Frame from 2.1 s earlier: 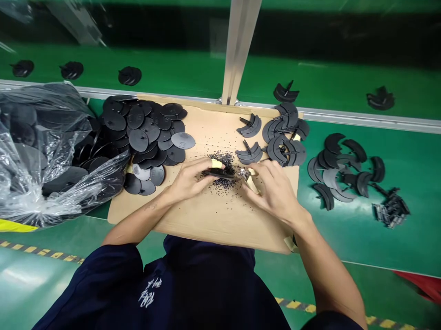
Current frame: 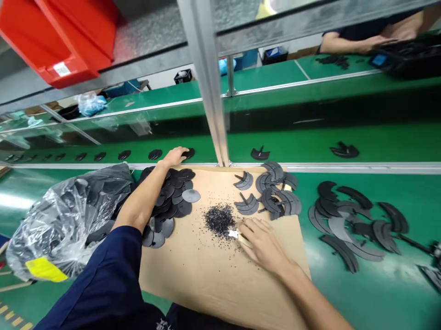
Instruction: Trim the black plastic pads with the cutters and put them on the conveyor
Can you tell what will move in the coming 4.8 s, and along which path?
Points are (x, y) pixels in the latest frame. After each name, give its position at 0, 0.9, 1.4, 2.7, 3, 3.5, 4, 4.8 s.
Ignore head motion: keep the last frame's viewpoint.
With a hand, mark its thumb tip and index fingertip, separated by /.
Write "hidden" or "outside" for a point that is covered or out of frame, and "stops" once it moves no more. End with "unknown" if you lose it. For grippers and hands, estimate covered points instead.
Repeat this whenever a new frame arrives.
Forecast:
yellow-handled cutters: (238, 237) (242, 236) (254, 225) (248, 225) (246, 225) (242, 232) stops
black oval pad assembly: (187, 154) (173, 157) stops
black curved pad with stem: (260, 154) (260, 153) (234, 230) (229, 217) (227, 218) (220, 226) (219, 230) (216, 230)
left hand: (188, 156)/(190, 151) (255, 150)/(261, 142) (222, 228)/(224, 225) (219, 209)/(214, 213) (218, 210)/(223, 210) (222, 229)/(227, 216) (219, 229)/(224, 218) (222, 234)/(224, 225)
right hand: (239, 234)/(237, 229) (244, 234)/(238, 224) (235, 224)/(244, 230) (229, 216)/(234, 220) (229, 217)/(232, 220) (227, 226)/(224, 225) (227, 229)/(223, 226) (224, 232)/(225, 228)

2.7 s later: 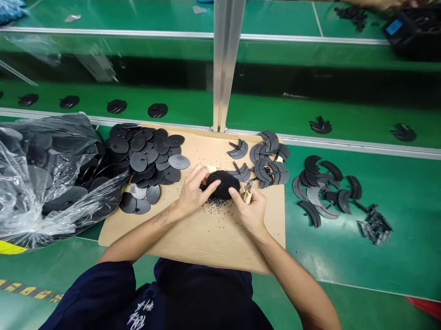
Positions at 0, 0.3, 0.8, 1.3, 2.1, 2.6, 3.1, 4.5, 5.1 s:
yellow-handled cutters: (247, 193) (246, 193) (243, 201) (240, 203) (243, 204) (236, 213) (239, 195) (231, 199) (229, 195)
black curved pad with stem: (227, 185) (225, 186) (220, 195) (220, 199) (216, 198) (211, 212) (212, 193) (216, 198) (215, 196)
left hand: (218, 177)/(212, 181) (217, 178)/(221, 178) (223, 198)/(229, 185) (220, 198)/(229, 187) (223, 203)/(225, 194) (221, 207)/(219, 207) (219, 196)/(224, 188) (218, 204)/(225, 194) (215, 196)/(220, 191)
right hand: (229, 185)/(232, 188) (229, 186)/(229, 188) (227, 195)/(224, 193) (226, 197)/(222, 194) (225, 200)/(225, 197) (221, 207)/(220, 207) (236, 191)/(229, 184) (233, 195)/(229, 194) (239, 191)/(231, 189)

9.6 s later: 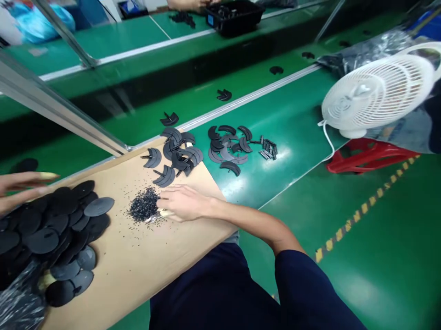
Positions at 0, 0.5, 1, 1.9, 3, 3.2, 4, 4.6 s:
yellow-handled cutters: (160, 214) (170, 204) (165, 216) (165, 166) (158, 185) (158, 186) (152, 195) (153, 192)
black curved pad with stem: (170, 119) (170, 119) (163, 135) (148, 177) (139, 189) (138, 191) (129, 205) (129, 203)
right hand: (164, 214)/(161, 209) (171, 205)/(168, 201) (167, 211)/(164, 208) (141, 178)/(159, 174) (136, 190)/(148, 187) (137, 192)/(148, 188) (140, 200)/(133, 200) (140, 197)/(137, 193)

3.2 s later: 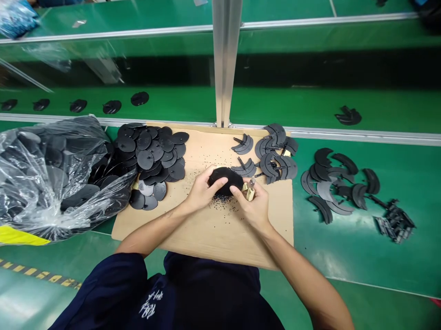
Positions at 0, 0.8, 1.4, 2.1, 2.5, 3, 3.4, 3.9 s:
yellow-handled cutters: (249, 191) (244, 198) (247, 195) (235, 192) (237, 189) (244, 191) (239, 193) (234, 191)
black curved pad with stem: (229, 182) (221, 191) (221, 190) (215, 193) (215, 191) (217, 185) (219, 188) (217, 193)
left hand: (227, 176)/(225, 174) (225, 193)/(230, 182) (223, 192)/(225, 180) (221, 196)/(225, 186) (222, 195)/(225, 186) (218, 186)/(214, 179) (215, 187)/(221, 182) (220, 193)/(223, 186)
right hand: (231, 184)/(236, 183) (228, 192)/(225, 189) (231, 190)/(231, 184) (239, 191)/(234, 191) (245, 187)/(240, 189) (233, 191)/(231, 183) (233, 194)/(231, 185) (237, 190)/(230, 182)

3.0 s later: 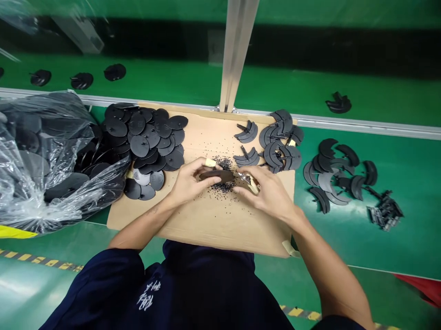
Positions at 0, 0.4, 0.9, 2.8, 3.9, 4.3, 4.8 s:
yellow-handled cutters: (250, 182) (245, 184) (239, 182) (234, 190) (287, 179) (267, 178) (264, 172)
black curved pad with stem: (220, 175) (222, 178) (221, 182) hidden (147, 81) stops
black curved pad with stem: (338, 104) (338, 104) (338, 104) (338, 104) (283, 112) (245, 172) (245, 163)
left hand: (223, 177)/(219, 170) (219, 178)/(225, 172) (225, 184)/(228, 177) (212, 114)/(204, 119) (279, 104)/(277, 106) (213, 143)/(214, 144) (210, 135)/(204, 129)
right hand: (238, 182)/(235, 173) (238, 185)/(236, 176) (242, 181)/(235, 172) (241, 189)/(237, 183) (276, 172)/(274, 155) (251, 170)/(255, 176) (249, 167)/(255, 174)

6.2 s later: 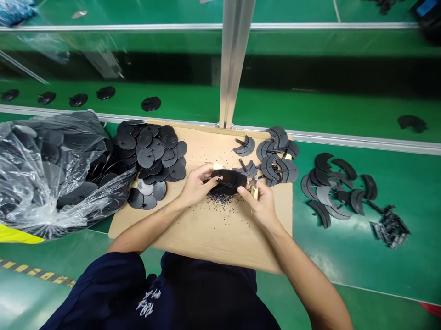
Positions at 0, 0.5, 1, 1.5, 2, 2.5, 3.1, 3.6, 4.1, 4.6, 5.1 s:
yellow-handled cutters: (253, 190) (256, 187) (254, 196) (254, 193) (253, 193) (253, 194) (250, 197) (249, 200) (249, 199) (254, 192) (236, 195)
black curved pad with stem: (232, 181) (231, 181) (239, 184) (238, 184) (237, 184) (232, 188) (226, 190) (223, 194) (222, 192) (211, 183) (214, 189)
black oval plastic disc: (220, 179) (222, 181) (229, 186) (225, 182) (224, 182) (224, 188) (218, 190) (218, 194) (217, 193) (210, 184) (212, 191)
left hand: (224, 175)/(223, 170) (228, 187)/(229, 176) (222, 189)/(232, 190) (228, 184)/(223, 167) (227, 183)/(226, 166) (228, 190)/(231, 182) (230, 192)/(234, 176) (230, 195)/(235, 185) (230, 197)/(235, 185) (218, 185)/(221, 177) (221, 194)/(225, 185)
right hand: (238, 183)/(242, 188) (240, 181)/(238, 179) (238, 184)/(240, 181) (238, 185)/(242, 183) (236, 185)/(241, 185) (234, 189)/(236, 183) (233, 189)/(238, 190) (231, 192)/(235, 192) (231, 193)/(235, 193) (237, 196)/(243, 181) (230, 197)/(228, 184)

